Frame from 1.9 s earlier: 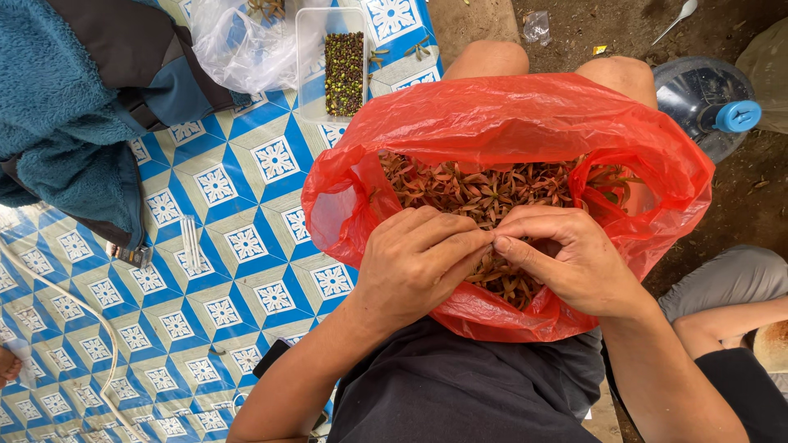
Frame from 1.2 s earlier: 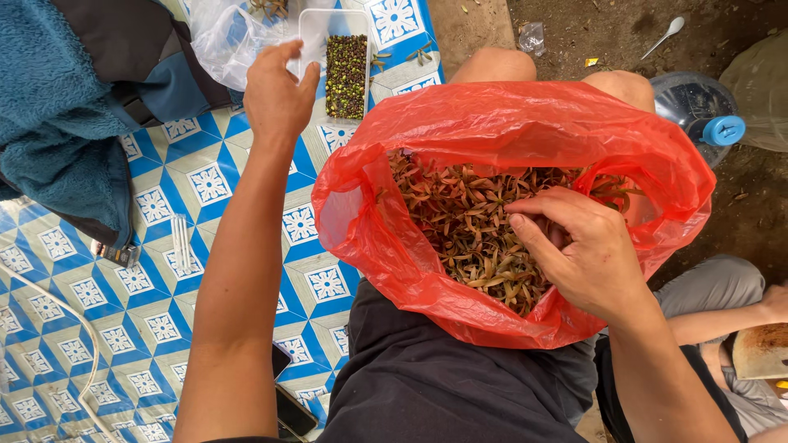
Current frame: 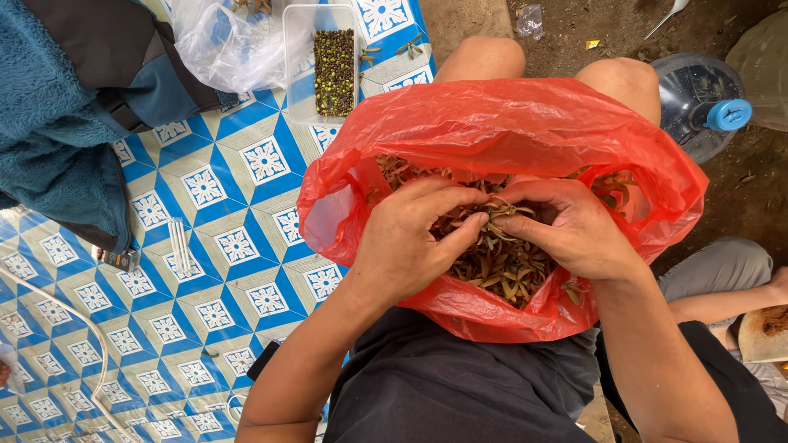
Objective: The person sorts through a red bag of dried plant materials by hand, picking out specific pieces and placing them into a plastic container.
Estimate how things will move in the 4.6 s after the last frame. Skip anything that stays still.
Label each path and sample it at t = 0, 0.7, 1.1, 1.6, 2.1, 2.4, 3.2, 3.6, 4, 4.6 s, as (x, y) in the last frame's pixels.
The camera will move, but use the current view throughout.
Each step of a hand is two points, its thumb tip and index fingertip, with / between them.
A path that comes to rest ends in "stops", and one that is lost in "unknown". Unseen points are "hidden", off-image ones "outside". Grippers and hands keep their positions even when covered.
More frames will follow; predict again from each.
red plastic bag of dried plants: (502, 207) (508, 203) (509, 205) (503, 207) (503, 207) (503, 207) (505, 201) (516, 181) (511, 185) (514, 199)
left hand: (479, 221)/(480, 198) (451, 194)/(451, 171) (465, 193)/(450, 181) (475, 215)/(470, 208) (492, 219)/(482, 215) (487, 223)/(479, 215) (515, 114)/(508, 63) (510, 80)/(507, 23) (512, 68)/(511, 27) (483, 165)/(507, 150)
right hand: (501, 224)/(492, 208) (533, 197)/(546, 173) (528, 200)/(544, 173) (520, 217)/(526, 188) (505, 221)/(515, 210) (509, 230)/(515, 220) (559, 211)/(561, 192) (557, 162)/(579, 100) (541, 221)/(524, 159) (536, 226)/(529, 171)

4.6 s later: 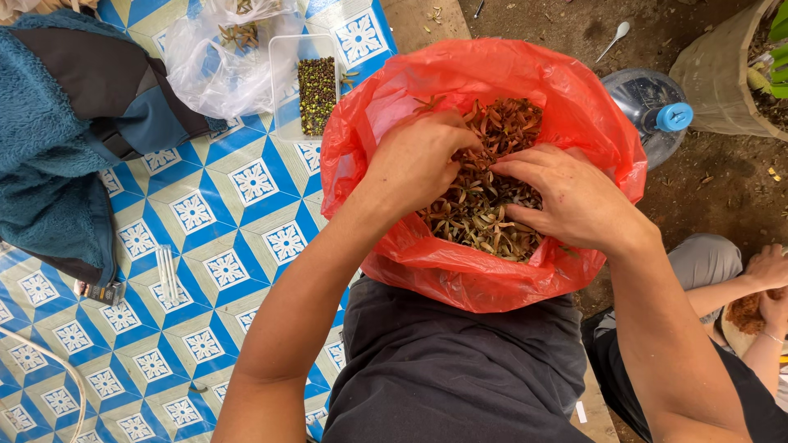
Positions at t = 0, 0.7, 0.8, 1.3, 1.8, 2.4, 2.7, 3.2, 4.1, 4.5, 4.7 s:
small tan seed pod sprig: hidden (481, 156) (488, 167) (503, 191) (506, 180) (498, 174) (500, 174) (499, 165) hidden hidden hidden
left hand: (456, 161)/(475, 146) (477, 170)/(470, 171) (482, 178)/(474, 176) (495, 190)/(496, 193) (499, 186)/(497, 170) (495, 178)/(499, 179) (492, 174)/(501, 180) (490, 175)/(490, 163) (280, 91)/(262, 65) (272, 98)/(257, 76) (397, 150)/(397, 137)
right hand: (508, 213)/(496, 164) (521, 181)/(529, 157) (503, 188)/(511, 172) (518, 186)/(508, 197) (507, 194)/(498, 191) (506, 193)/(501, 192) (512, 192)/(504, 191) (503, 183)/(496, 179) (488, 204)/(483, 177) (496, 127)/(494, 114) (469, 110)/(468, 98)

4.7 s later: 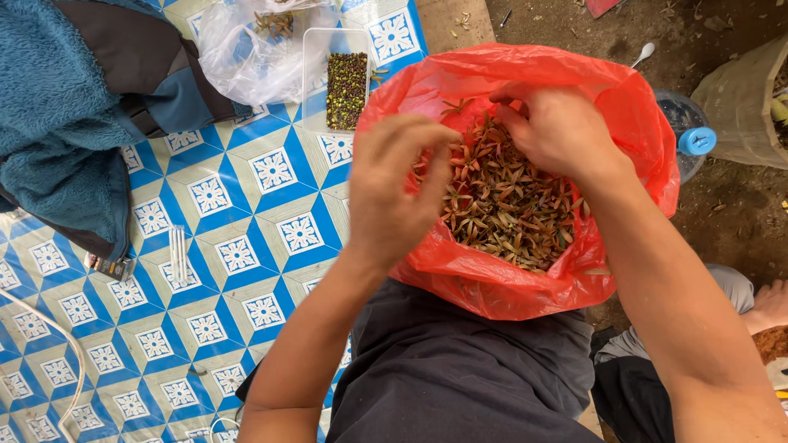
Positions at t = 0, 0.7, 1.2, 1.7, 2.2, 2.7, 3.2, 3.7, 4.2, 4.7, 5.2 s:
small green seed pod sprig: hidden (503, 148) (506, 159) (507, 161) (514, 167) (514, 161) (520, 157) hidden hidden hidden hidden
left hand: (433, 147)/(436, 134) (477, 160)/(470, 141) (498, 166)/(493, 154) (498, 168)/(496, 163) (501, 172)/(501, 146) (500, 162)/(501, 158) (506, 170)/(510, 154) (342, 94)/(342, 79) (305, 77)/(297, 65) (431, 186)/(438, 173) (454, 254)/(463, 223)
right hand: (501, 114)/(500, 101) (517, 147)/(517, 139) (514, 163)/(520, 152) (516, 170)/(513, 163) (525, 171)/(518, 167) (511, 177)/(509, 167) (522, 170)/(515, 165) (542, 180)/(543, 173) (550, 158)/(550, 146) (534, 194)/(528, 182) (516, 185)/(521, 148)

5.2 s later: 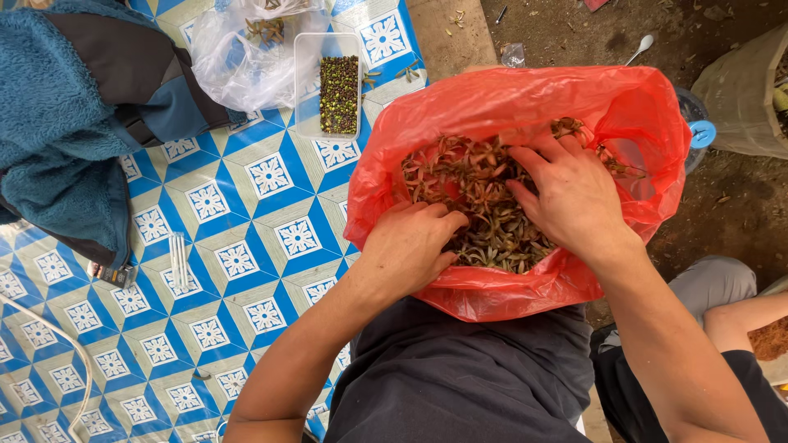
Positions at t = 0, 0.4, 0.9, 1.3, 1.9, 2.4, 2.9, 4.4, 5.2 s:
left hand: (450, 257)/(458, 225) (444, 254)/(444, 229) (444, 257)/(448, 231) (461, 242)/(458, 224) (478, 206)/(476, 186) (483, 200)/(487, 182) (472, 184)/(482, 165) (493, 188)/(490, 177) (489, 187)/(497, 192)
right hand: (511, 186)/(515, 149) (516, 237)/(517, 209) (518, 226)/(502, 202) (522, 205)/(509, 184) (537, 187)/(523, 179) (536, 180)/(512, 180) (521, 215)/(529, 173) (506, 189)/(508, 187) (513, 196)/(513, 175)

